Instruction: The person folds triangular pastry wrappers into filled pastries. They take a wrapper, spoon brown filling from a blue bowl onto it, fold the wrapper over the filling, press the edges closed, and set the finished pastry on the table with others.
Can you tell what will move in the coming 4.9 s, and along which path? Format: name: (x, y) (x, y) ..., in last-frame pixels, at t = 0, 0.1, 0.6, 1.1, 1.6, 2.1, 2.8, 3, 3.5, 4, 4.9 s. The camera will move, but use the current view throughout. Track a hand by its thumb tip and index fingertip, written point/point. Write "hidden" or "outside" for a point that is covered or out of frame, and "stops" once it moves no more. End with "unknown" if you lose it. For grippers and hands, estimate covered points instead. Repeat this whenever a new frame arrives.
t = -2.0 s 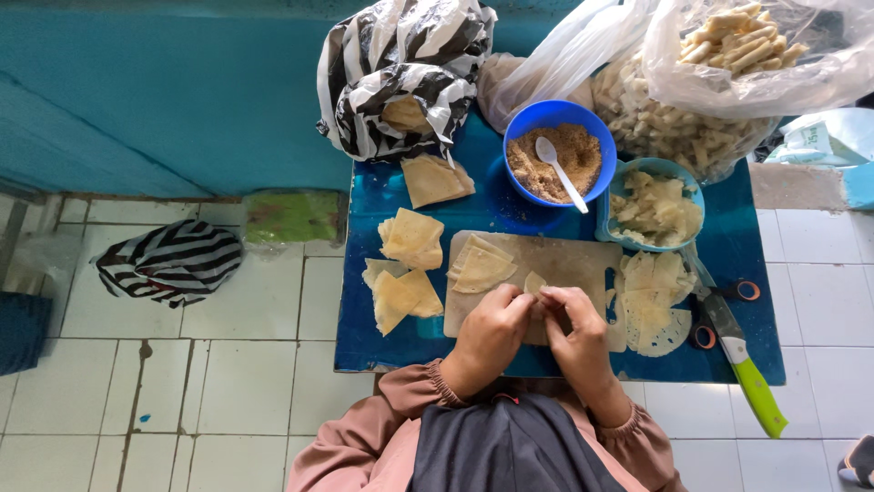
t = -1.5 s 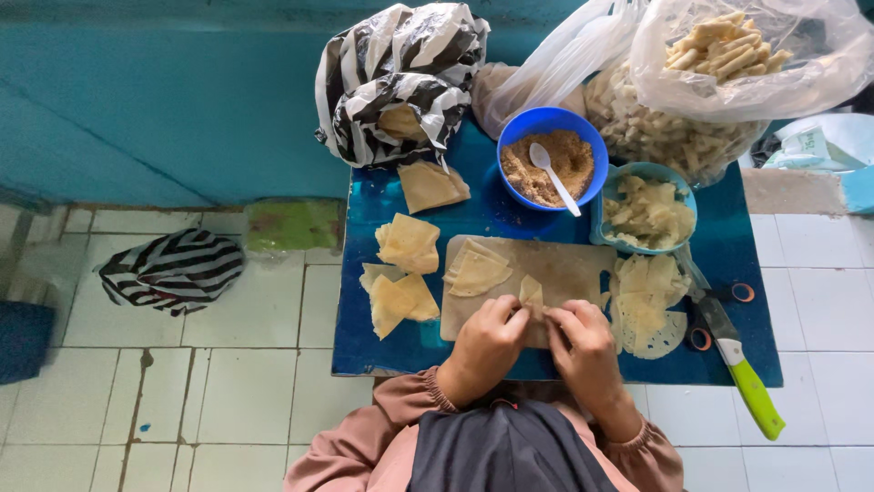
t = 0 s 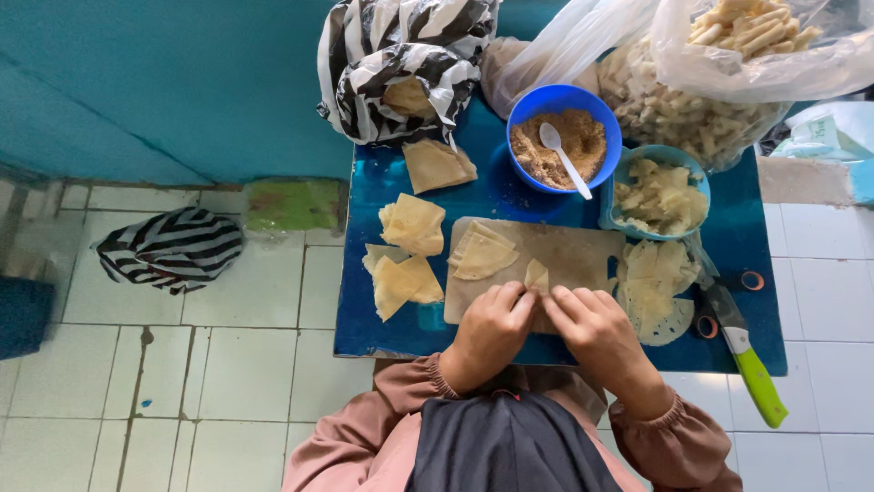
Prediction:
filled pastry wrapper: (537, 282) (537, 280) (539, 278) (539, 272) (538, 274) (542, 282) (541, 292) (542, 290) (537, 290) (541, 282) (688, 159)
left hand: (527, 313)/(534, 291) (529, 312)/(535, 290) (529, 305)/(535, 290) (530, 287)/(529, 284) (528, 286)/(524, 281) (532, 287)/(533, 284) (527, 302)/(526, 294) (525, 299)/(527, 292) (529, 296)/(535, 273) (526, 309)/(534, 274) (435, 279)/(427, 249)
right hand: (564, 324)/(549, 295) (561, 318)/(548, 292) (549, 293)/(552, 289) (549, 292)/(552, 286) (546, 292)/(545, 282) (547, 289)/(548, 283) (547, 303)/(551, 297) (549, 298)/(552, 287) (546, 302)/(547, 294) (549, 296)/(549, 271) (689, 176)/(704, 165)

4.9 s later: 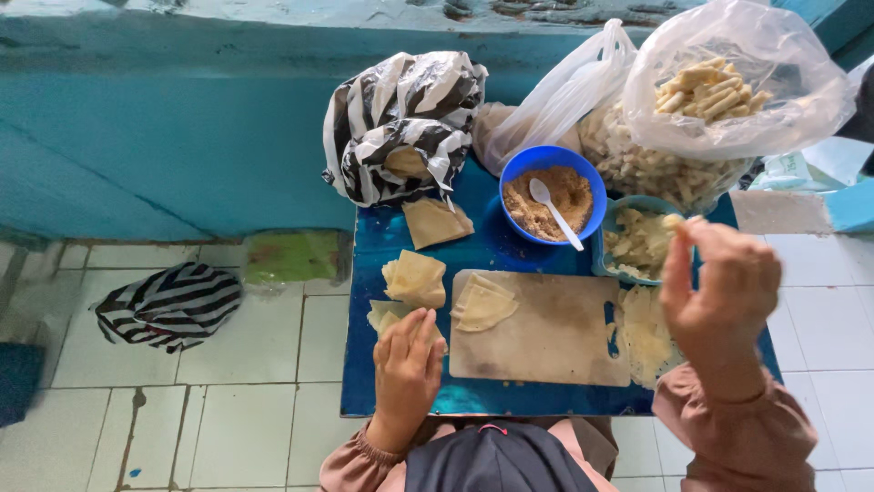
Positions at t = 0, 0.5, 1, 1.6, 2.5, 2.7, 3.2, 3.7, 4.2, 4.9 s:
left hand: (440, 340)/(431, 311) (438, 340)/(430, 313) (440, 341)/(430, 341) (432, 311)/(418, 291) (439, 337)/(430, 311) (439, 334)/(432, 310) stops
right hand: (677, 238)/(690, 229) (753, 159)/(753, 133) (668, 291)/(689, 274) (543, 353)/(545, 327) (654, 433)/(625, 447) outside outside outside (562, 417)/(586, 420) (596, 439)/(617, 443)

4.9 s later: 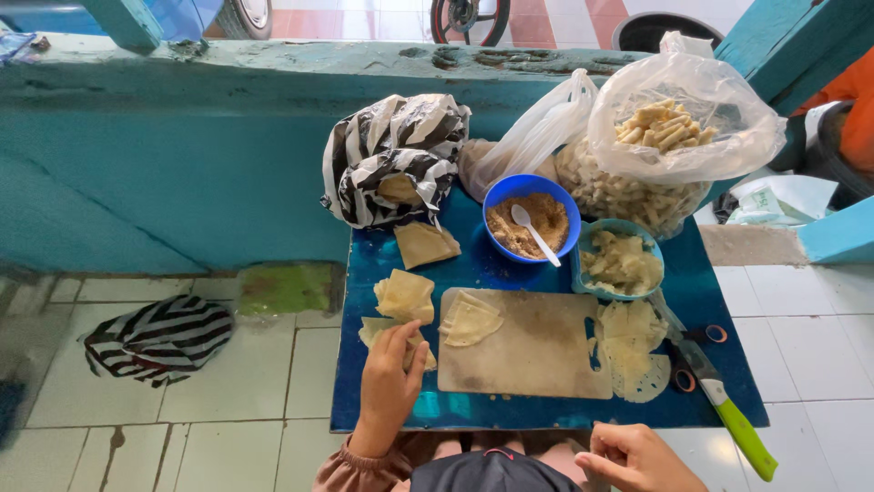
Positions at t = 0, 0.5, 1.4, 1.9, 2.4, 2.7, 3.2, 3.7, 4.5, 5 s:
triangular pastry wrapper: hidden hidden hidden hidden (403, 288) (402, 292) (447, 333) (441, 324) (473, 348) (472, 349)
left hand: (425, 345)/(417, 322) (426, 346)/(418, 322) (424, 354)/(421, 347) (408, 312)/(403, 289) (398, 304)/(400, 293) (390, 302)/(388, 291) (433, 334)/(434, 323) (419, 330)/(449, 302) (478, 360)/(486, 333) (470, 360)/(483, 327)
right hand: (581, 456)/(602, 461) (556, 450)/(577, 458) (577, 396)/(580, 417) (578, 400)/(579, 415) (576, 399)/(581, 420) (572, 405)/(580, 428) (438, 335)/(436, 318) (455, 358)/(454, 326) (485, 360)/(480, 356) (476, 374)/(478, 362)

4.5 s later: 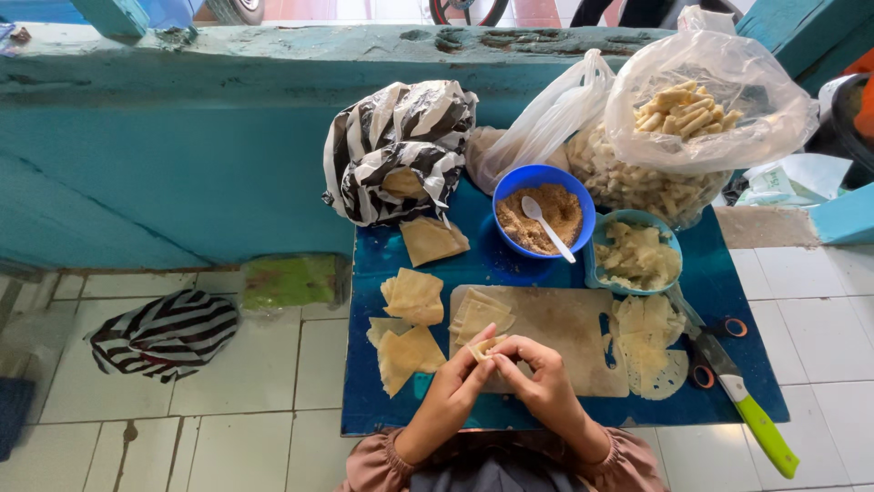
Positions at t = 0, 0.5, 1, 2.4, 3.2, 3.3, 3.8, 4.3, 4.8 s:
triangular pastry wrapper: (485, 348) (484, 351) (495, 352) (506, 343) (533, 345) (531, 347) (528, 342) (490, 350) (502, 369)
thin pastry wrapper piece: hidden hidden hidden (468, 344) (423, 338) (421, 341) (413, 344) stops
left hand: (491, 362)/(498, 333) (483, 363)/(495, 328) (488, 357)/(498, 333) (459, 347)/(477, 337) (420, 329)/(417, 318) (414, 327)/(412, 317) (471, 353)/(482, 345) (481, 360)/(493, 352) (491, 377)/(498, 358)
right hand: (497, 361)/(493, 357) (489, 376)/(491, 365) (509, 365)/(508, 363) (537, 345)/(532, 338) (553, 341)/(548, 330) (552, 342)/(545, 333) (537, 342)/(534, 335) (518, 375)/(514, 360) (521, 367)/(517, 358)

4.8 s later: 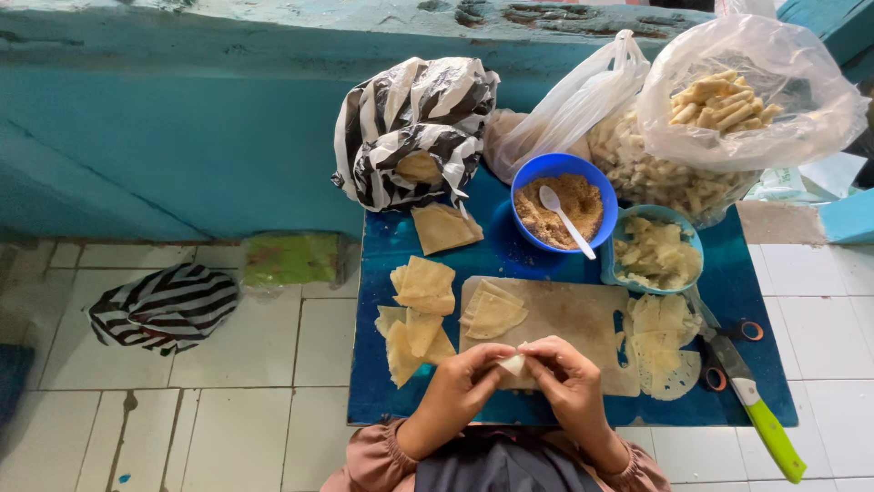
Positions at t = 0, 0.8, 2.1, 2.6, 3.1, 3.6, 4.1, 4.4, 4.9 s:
left hand: (501, 372)/(509, 352) (491, 357)/(490, 339) (489, 359)/(488, 348) (496, 375)/(494, 362) (498, 372)/(502, 357) (498, 375)/(506, 361) (499, 363)/(504, 347) (501, 364)/(502, 340) (493, 368)/(491, 343)

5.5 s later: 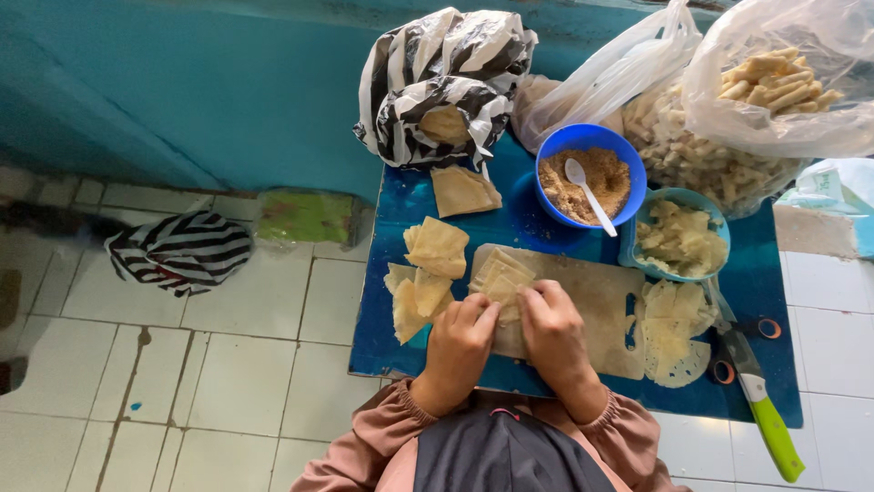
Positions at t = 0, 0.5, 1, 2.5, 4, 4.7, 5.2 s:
triangular pastry wrapper: (508, 301) (502, 303) (517, 326) (551, 318) (548, 310) stops
white plastic spoon: (589, 194) (589, 194) (589, 194) (589, 194) (639, 186) (590, 331) (605, 313)
left hand: (493, 321)/(499, 302) (472, 328)/(477, 302) (473, 314)/(484, 289) (484, 302)/(487, 272) (531, 319)/(531, 290) (522, 310)/(525, 274) (536, 315)/(532, 279)
right hand: (523, 300)/(522, 290) (537, 314)/(532, 297) (535, 319)/(534, 317) (592, 343)/(581, 321) (677, 178)/(658, 181) (606, 343)/(592, 329) (613, 331)/(618, 322)

